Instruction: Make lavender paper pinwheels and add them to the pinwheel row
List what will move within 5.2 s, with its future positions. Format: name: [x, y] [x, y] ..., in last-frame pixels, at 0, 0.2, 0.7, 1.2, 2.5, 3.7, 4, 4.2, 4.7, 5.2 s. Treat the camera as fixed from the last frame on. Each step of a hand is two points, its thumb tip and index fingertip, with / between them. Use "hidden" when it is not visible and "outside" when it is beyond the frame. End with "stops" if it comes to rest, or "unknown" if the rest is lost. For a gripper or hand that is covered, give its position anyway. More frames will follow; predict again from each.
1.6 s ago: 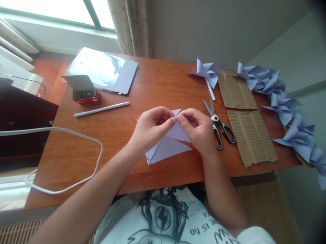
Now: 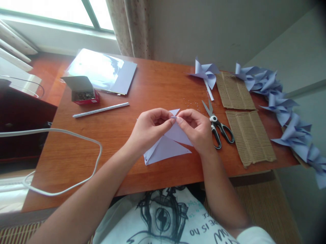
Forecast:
left hand: [179, 121]/[175, 122] [179, 121]/[175, 122] [178, 122]/[177, 123] [178, 120]/[176, 124] [172, 120]/[174, 123] [171, 118]/[172, 119] [172, 119]/[173, 120] [171, 119]/[173, 120] [172, 118]/[171, 120] [175, 120]/[175, 122]
right hand: [176, 118]/[177, 121] [176, 118]/[178, 121] [177, 119]/[177, 121] [177, 119]/[177, 121] [177, 120]/[175, 120] [177, 117]/[176, 117] [179, 117]/[176, 119] [178, 118]/[174, 119] [178, 120]/[171, 117] [177, 119]/[175, 117]

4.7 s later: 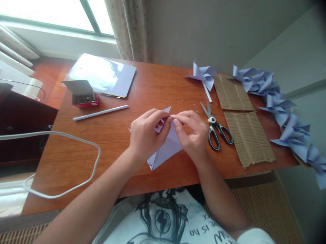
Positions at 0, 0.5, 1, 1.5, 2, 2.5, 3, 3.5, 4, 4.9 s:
lavender paper square with diagonal cuts: [164, 144] [165, 147] [165, 145] [166, 145] [166, 146] [167, 146] [169, 150] [170, 150] stops
black and white scissors: [213, 122] [213, 122] [213, 122] [213, 122] [213, 122] [214, 123] [220, 122] [206, 113] [201, 112] [200, 112]
left hand: [171, 120]/[170, 122] [173, 122]/[173, 124] [173, 123]/[173, 123] [173, 125]/[176, 126] [173, 123]/[173, 124] [174, 124]/[174, 126] [176, 127]/[176, 128] [180, 130]/[180, 133] [182, 132]/[181, 135] [178, 132]/[181, 132]
right hand: [176, 121]/[169, 119] [175, 121]/[174, 119] [175, 121]/[176, 118] [175, 119]/[177, 121] [182, 118]/[181, 119] [215, 137]/[220, 127] [218, 140]/[215, 123] [190, 131]/[195, 116] [182, 130]/[191, 115] [183, 131]/[189, 117]

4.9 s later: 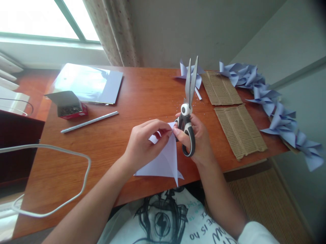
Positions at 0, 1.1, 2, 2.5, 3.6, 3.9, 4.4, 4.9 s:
black and white scissors: [186, 113] [176, 115] [170, 118] [181, 109] [176, 112] [177, 111] [177, 111] [180, 111]

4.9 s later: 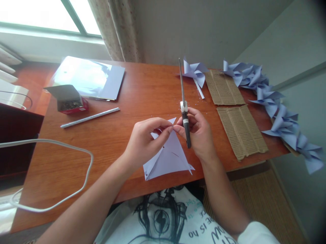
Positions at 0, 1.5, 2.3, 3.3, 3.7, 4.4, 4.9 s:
lavender paper square with diagonal cuts: [167, 152] [164, 152] [162, 150] [163, 145] [163, 145] [164, 145] [161, 143]
black and white scissors: [184, 108] [186, 112] [186, 111] [186, 131] [187, 132] [187, 132] [199, 113]
left hand: [173, 129]/[174, 132] [173, 130]/[173, 130] [170, 130]/[172, 131] [168, 128]/[172, 127] [169, 130]/[173, 128] [168, 131]/[174, 129] [167, 126]/[168, 125]
right hand: [172, 128]/[181, 111] [173, 129]/[180, 112] [172, 128]/[181, 111] [184, 143]/[189, 125] [186, 144]/[190, 124] [188, 142]/[190, 125] [202, 122]/[189, 122]

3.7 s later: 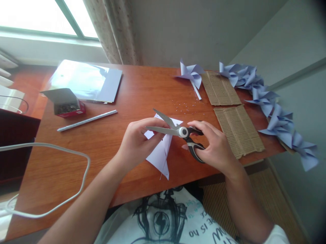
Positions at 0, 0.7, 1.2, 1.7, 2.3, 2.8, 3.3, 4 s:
lavender paper square with diagonal cuts: [161, 146] [161, 147] [159, 145] [157, 145] [157, 145] [154, 143] [152, 140] [153, 145]
black and white scissors: [184, 133] [184, 133] [196, 115] [203, 113] [206, 121] [204, 122] stops
left hand: [166, 132]/[170, 130] [165, 132]/[171, 130] [164, 127]/[166, 127] [162, 126]/[163, 126] [161, 126]/[163, 125] [158, 123]/[160, 123] [155, 121]/[157, 119] [158, 122]/[158, 123]
right hand: [184, 145]/[187, 125] [185, 143]/[187, 126] [199, 123]/[186, 123] [201, 128]/[204, 116] [209, 134]/[210, 124] [174, 132]/[174, 123] [160, 119]/[157, 119] [159, 121]/[159, 125]

